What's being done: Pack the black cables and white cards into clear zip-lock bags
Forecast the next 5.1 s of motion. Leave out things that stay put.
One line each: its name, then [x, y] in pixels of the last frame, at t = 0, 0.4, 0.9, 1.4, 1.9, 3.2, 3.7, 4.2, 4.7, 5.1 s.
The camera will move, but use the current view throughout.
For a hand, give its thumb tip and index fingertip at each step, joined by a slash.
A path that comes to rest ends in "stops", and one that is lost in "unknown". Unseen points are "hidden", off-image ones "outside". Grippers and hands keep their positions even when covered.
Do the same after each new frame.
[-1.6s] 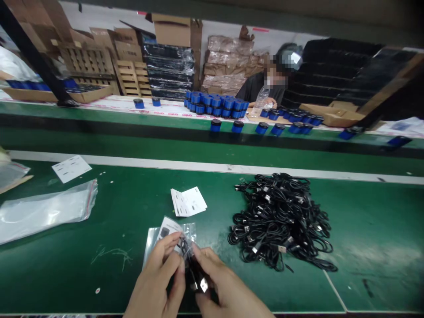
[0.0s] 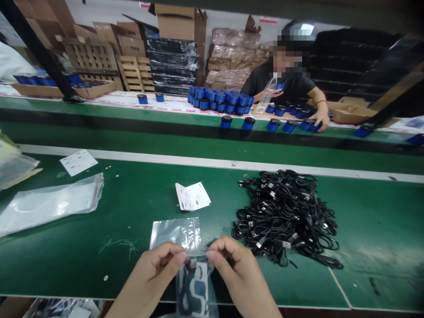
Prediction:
small clear zip-lock bag: [194, 284] [192, 284] [190, 282] [190, 282] [195, 282] [146, 312] hidden hidden hidden hidden
small clear zip-lock bag: [176, 234] [176, 234] [176, 234] [176, 234] [176, 234] [176, 234] [166, 256] [136, 284] [155, 269] [175, 244]
left hand: [187, 250]/[188, 264] [186, 251]/[183, 267] [187, 249]/[188, 266] [186, 259]/[190, 274] [188, 254]/[188, 268] [144, 295]/[136, 315] unknown
right hand: [209, 249]/[211, 263] [207, 249]/[207, 263] [198, 255]/[193, 259] [202, 259]/[193, 267] [207, 251]/[207, 264] [180, 276]/[181, 246] [186, 261]/[179, 263] [174, 290]/[164, 297] [186, 270]/[177, 284] [191, 262]/[194, 277]

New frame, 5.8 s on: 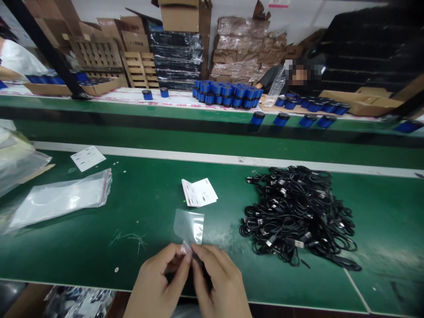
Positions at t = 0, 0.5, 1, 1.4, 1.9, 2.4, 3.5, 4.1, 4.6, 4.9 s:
small clear zip-lock bag: [189, 231] [189, 236] [170, 237] [170, 235] [155, 214] [147, 211] [162, 224] [170, 243] [178, 231] [177, 233]
folded white instruction card: [199, 192] [199, 192] [199, 192] [196, 192] [178, 237] [164, 260] [180, 242] [168, 241] [177, 229] [178, 231]
left hand: [193, 256]/[192, 262] [183, 259]/[178, 284] [162, 244]/[158, 266] [162, 245]/[156, 268] [154, 222]/[156, 232] [141, 219]/[141, 240] [177, 247]/[174, 266] unknown
right hand: [200, 262]/[188, 245] [202, 251]/[198, 272] [194, 212]/[196, 191] [197, 206]/[190, 187] [197, 254]/[179, 245] [181, 274]/[162, 269] [195, 250]/[187, 261] [191, 263]/[183, 270] [282, 203]/[279, 194] [279, 202]/[278, 193]

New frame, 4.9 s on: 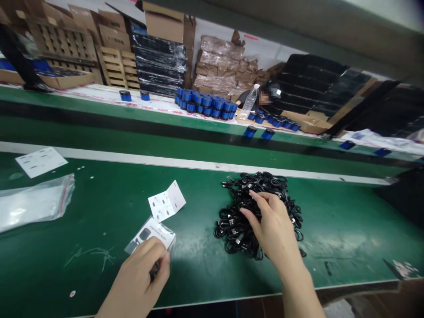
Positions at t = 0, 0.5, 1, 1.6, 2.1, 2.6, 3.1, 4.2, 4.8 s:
small clear zip-lock bag: [151, 241] [152, 240] [149, 240] [145, 246] [154, 242] [159, 244] [163, 272] [172, 283] [175, 280]
folded white instruction card: [152, 239] [153, 238] [150, 238] [143, 243] [152, 237] [157, 238] [160, 272] [173, 292] [175, 284]
coiled black USB cable: hidden [234, 216] [181, 253] [180, 261] [168, 260] [168, 255] [172, 275] [173, 284] [175, 277]
left hand: [166, 253]/[159, 275] [168, 254]/[161, 274] [164, 251]/[161, 268] [161, 257]/[166, 261] [160, 264]/[165, 266] [160, 269]/[167, 272] [182, 300]/[179, 269] [174, 254]/[172, 267] [165, 252]/[165, 264]
right hand: [246, 204]/[247, 196] [241, 200]/[240, 203] [195, 245]/[197, 247] [195, 260]/[187, 276] [187, 262]/[174, 267] [180, 269]/[170, 271] [179, 264]/[169, 272] [187, 252]/[188, 265] [195, 252]/[194, 263]

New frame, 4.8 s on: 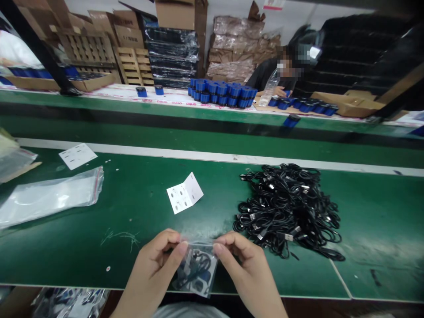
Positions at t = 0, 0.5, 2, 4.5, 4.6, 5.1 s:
large clear bag with red seal: [51, 197] [51, 197] [51, 197] [28, 207] [31, 204] [26, 217]
left hand: [184, 241]/[184, 252] [182, 238]/[181, 254] [195, 248]/[197, 260] [62, 222]/[65, 175] [62, 216]/[67, 172] [73, 222]/[60, 177]
right hand: [215, 243]/[213, 254] [212, 239]/[210, 254] [206, 246]/[205, 258] [103, 316]/outside [95, 251]/[87, 272] [96, 193]/[104, 186]

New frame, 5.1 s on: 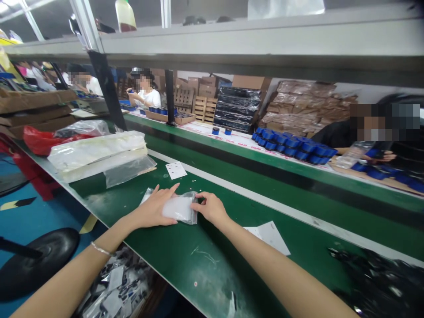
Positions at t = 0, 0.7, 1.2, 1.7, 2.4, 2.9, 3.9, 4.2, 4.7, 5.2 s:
folded white instruction card: [269, 238] [269, 238] [269, 238] [269, 238] [269, 238] [269, 238] [275, 255] [272, 251] [267, 254] [265, 257]
stack of small clear zip-lock bags: hidden hidden hidden [180, 207] [206, 209] [258, 294] [281, 297] stops
left hand: [175, 220]/[180, 184] [179, 222]/[182, 187] [180, 222]/[183, 187] [179, 222]/[181, 190] [179, 221]/[182, 192] [200, 243]/[204, 197] [275, 242]/[271, 243] [271, 239]/[267, 241] [271, 246]/[267, 246] [268, 251]/[259, 254]
right hand: [193, 203]/[195, 199] [189, 203]/[190, 204] [188, 202]/[188, 202] [180, 206]/[182, 206] [209, 210]/[207, 209] [283, 307]/[279, 301] [286, 256]/[287, 269] [292, 256]/[275, 256] [274, 266]/[273, 266] [270, 272]/[273, 287]

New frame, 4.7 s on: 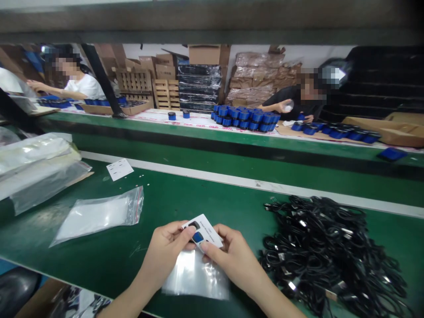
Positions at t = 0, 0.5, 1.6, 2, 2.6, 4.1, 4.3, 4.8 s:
folded white instruction card: [202, 232] [201, 235] [219, 215] stops
stack of small clear zip-lock bags: [195, 276] [195, 276] [200, 268] [200, 264] [198, 265] [190, 253] stops
left hand: [197, 225]/[199, 226] [196, 231]/[190, 236] [195, 299]/[203, 241] [198, 299]/[203, 238] [196, 242]/[196, 247] [212, 273]/[219, 274] [212, 274]/[218, 282] [211, 265]/[213, 266]
right hand: [199, 244]/[203, 242] [196, 250]/[201, 262] [235, 225]/[234, 218] [230, 223]/[235, 208] [207, 310]/[205, 285] [202, 280]/[215, 297] [204, 282]/[216, 295] [218, 273]/[211, 280]

